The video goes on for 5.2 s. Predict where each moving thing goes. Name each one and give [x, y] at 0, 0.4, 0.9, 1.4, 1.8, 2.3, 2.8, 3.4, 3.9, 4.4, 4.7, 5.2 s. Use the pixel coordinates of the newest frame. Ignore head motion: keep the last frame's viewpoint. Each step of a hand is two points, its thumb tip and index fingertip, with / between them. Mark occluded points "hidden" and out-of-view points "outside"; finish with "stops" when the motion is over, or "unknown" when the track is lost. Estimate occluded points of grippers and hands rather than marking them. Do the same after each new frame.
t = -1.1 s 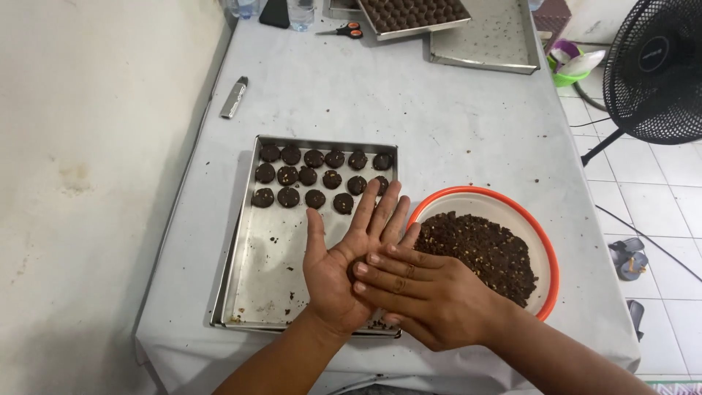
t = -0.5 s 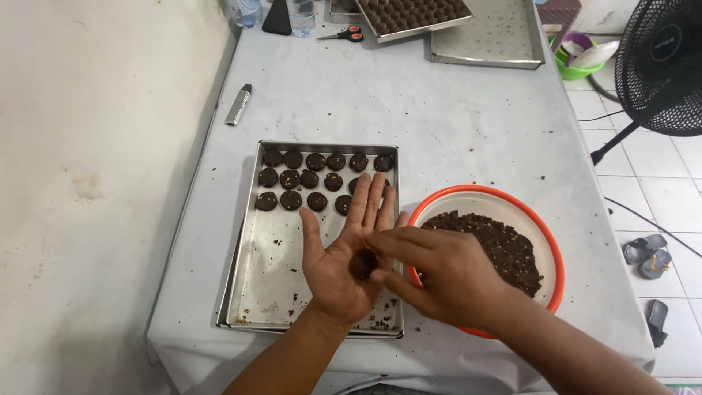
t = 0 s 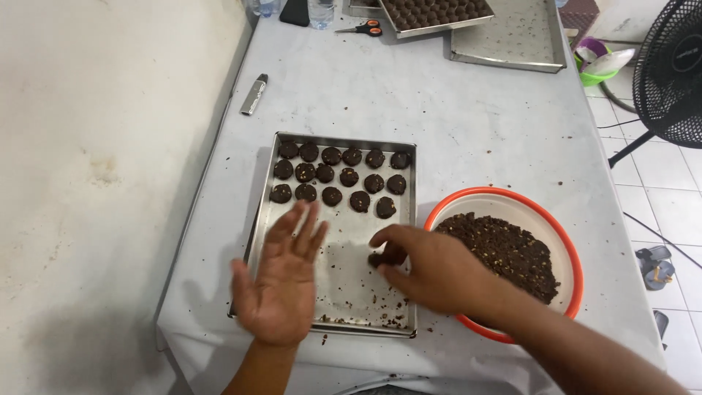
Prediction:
round chocolate dough cookie: [380, 259] [309, 219] [279, 217] stops
left hand: [233, 263]/[290, 214] [182, 300]/[234, 263] [168, 301]/[217, 270] [188, 299]/[235, 266] [310, 272]/[318, 254] [436, 309]/[437, 292] [433, 298]/[435, 296] [429, 292]/[431, 290] [413, 301]/[418, 300] [407, 301]/[411, 300] [419, 303]/[422, 305] [427, 311]/[430, 308]
right hand: [383, 269]/[375, 248] [306, 225]/[306, 214] [285, 296]/[268, 238] [293, 289]/[271, 236] [496, 242]/[500, 224] [484, 263]/[489, 227] [441, 226]/[493, 240] [441, 224]/[477, 236] [445, 224]/[477, 233] [452, 232]/[456, 208] [457, 236]/[458, 223] [457, 244]/[461, 244]

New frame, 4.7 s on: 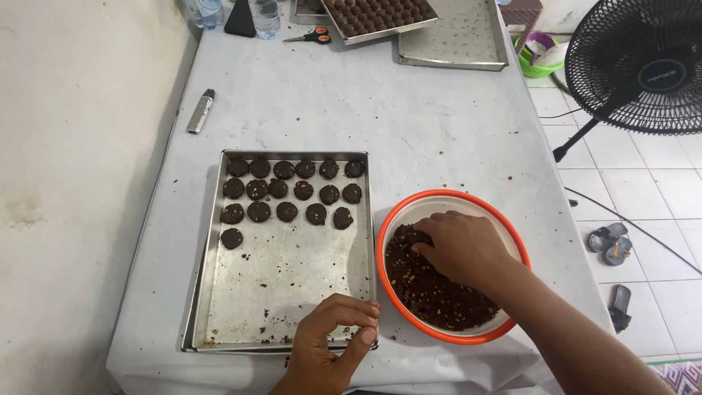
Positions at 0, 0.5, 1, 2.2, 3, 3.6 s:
left hand: [372, 327]/[376, 328] [382, 334]/[385, 330] [375, 334]/[382, 330] [363, 330]/[368, 328] [434, 292]/[439, 295] [417, 212]/[437, 224]
right hand: [417, 245]/[418, 231] [417, 253]/[422, 253] [437, 266]/[422, 261] [430, 240]/[417, 239] [479, 220]/[493, 261] [463, 242]/[461, 212]

